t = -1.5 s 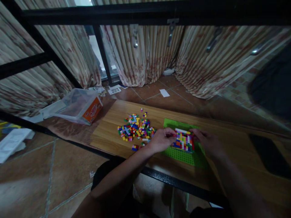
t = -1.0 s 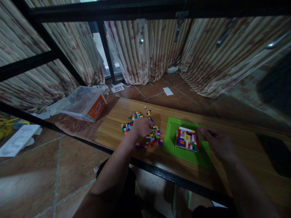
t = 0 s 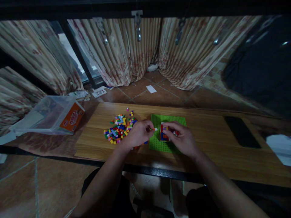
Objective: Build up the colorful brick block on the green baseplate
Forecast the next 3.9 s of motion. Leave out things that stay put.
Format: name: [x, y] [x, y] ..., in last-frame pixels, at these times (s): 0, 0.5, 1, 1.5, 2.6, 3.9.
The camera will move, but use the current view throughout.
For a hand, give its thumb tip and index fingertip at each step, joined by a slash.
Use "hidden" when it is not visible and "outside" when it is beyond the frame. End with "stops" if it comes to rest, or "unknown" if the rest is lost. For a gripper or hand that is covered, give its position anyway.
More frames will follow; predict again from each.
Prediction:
small white brick: [156, 129] [163, 127] [171, 125] hidden hidden hidden
left hand: [152, 131]/[153, 132] [163, 132]/[163, 132] [161, 129]/[159, 129] [160, 129]/[160, 130] [158, 128]/[161, 129] [159, 125]/[159, 121]
right hand: [164, 131]/[162, 126] [163, 131]/[161, 127] [172, 126]/[169, 122] [168, 127]/[165, 126] [165, 125]/[163, 125] [167, 129]/[160, 125]

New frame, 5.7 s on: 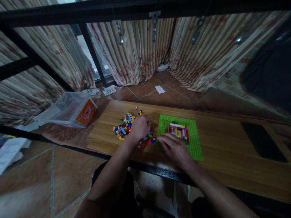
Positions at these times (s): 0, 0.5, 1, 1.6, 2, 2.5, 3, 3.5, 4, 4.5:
small red brick: hidden hidden [152, 135] [165, 132] [166, 132] [183, 124] [182, 127] hidden hidden hidden
small light blue brick: hidden hidden [149, 134] [162, 132] [162, 132] [162, 129] [162, 130] stops
left hand: [148, 123]/[152, 120] [143, 140]/[148, 138] [149, 139]/[151, 138] [165, 137]/[163, 135] [165, 138]/[164, 135] [164, 134]/[164, 131] [164, 134]/[165, 133] stops
right hand: [162, 141]/[156, 141] [157, 141]/[151, 139] [155, 139]/[153, 135] [164, 135]/[163, 133] [165, 134]/[164, 133] [183, 126]/[181, 123] [183, 126]/[180, 127] [175, 126]/[172, 126] [175, 124]/[174, 122] [174, 124]/[172, 124]

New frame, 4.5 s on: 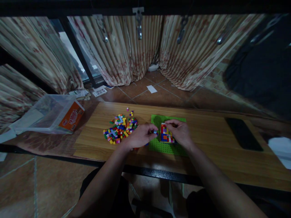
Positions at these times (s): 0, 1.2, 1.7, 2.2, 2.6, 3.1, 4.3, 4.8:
small light blue brick: [155, 132] [158, 128] [159, 130] [148, 122] [154, 124] [163, 130] [167, 128] [167, 128]
left hand: [156, 136]/[158, 134] [159, 132]/[161, 131] [161, 133]/[161, 132] [150, 125]/[151, 123] [154, 128]/[155, 126] [164, 134]/[164, 132] [160, 135]/[163, 132] [161, 136]/[164, 129]
right hand: [166, 124]/[164, 124] [159, 130]/[158, 128] [163, 130]/[161, 129] [151, 138]/[147, 138] [153, 134]/[151, 137] [162, 134]/[159, 128] [172, 127]/[170, 122] [168, 125]/[167, 123]

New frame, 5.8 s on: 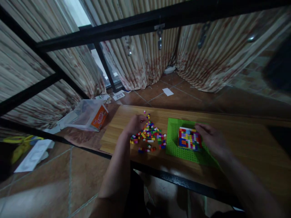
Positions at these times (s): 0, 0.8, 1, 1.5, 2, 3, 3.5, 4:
left hand: [145, 124]/[148, 124] [137, 134]/[139, 132] [138, 133]/[139, 131] [183, 135]/[179, 130] [180, 135]/[177, 133] [178, 136]/[177, 135] stops
right hand: [194, 127]/[192, 126] [193, 130]/[192, 130] [195, 129]/[193, 128] [181, 134]/[179, 133] [191, 132]/[188, 133] [191, 131]/[191, 134] [193, 129]/[192, 131] [190, 129]/[189, 129]

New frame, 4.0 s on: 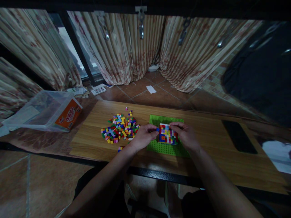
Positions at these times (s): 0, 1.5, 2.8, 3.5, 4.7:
small dark blue brick: [158, 130] [159, 130] [163, 132] [177, 126] hidden
left hand: [159, 134]/[160, 132] [160, 135]/[160, 133] [166, 135]/[163, 133] [163, 132]/[163, 133] [163, 134]/[163, 134]
right hand: [170, 126]/[169, 126] [169, 126]/[169, 125] [165, 135]/[163, 134] [180, 127]/[177, 127] [172, 127]/[171, 125]

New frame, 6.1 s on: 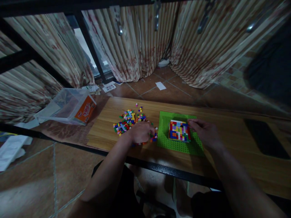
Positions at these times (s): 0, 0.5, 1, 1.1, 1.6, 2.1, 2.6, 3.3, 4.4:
small dark blue brick: hidden hidden [169, 126] [172, 126] [177, 127] [189, 125] [188, 125] [188, 124] hidden
left hand: [149, 137]/[155, 138] [152, 138]/[154, 140] [169, 127]/[170, 128] [173, 127]/[173, 126] [177, 129]/[176, 124] [171, 131]/[172, 127] [170, 132]/[173, 130] [170, 132]/[173, 131] [169, 132]/[173, 124]
right hand: [189, 122]/[187, 121] [188, 121]/[187, 121] [181, 127]/[178, 124] [176, 131]/[174, 126] [182, 129]/[178, 127] [191, 127]/[187, 125] [189, 128]/[189, 122] [188, 126]/[188, 122] [177, 124]/[172, 123]

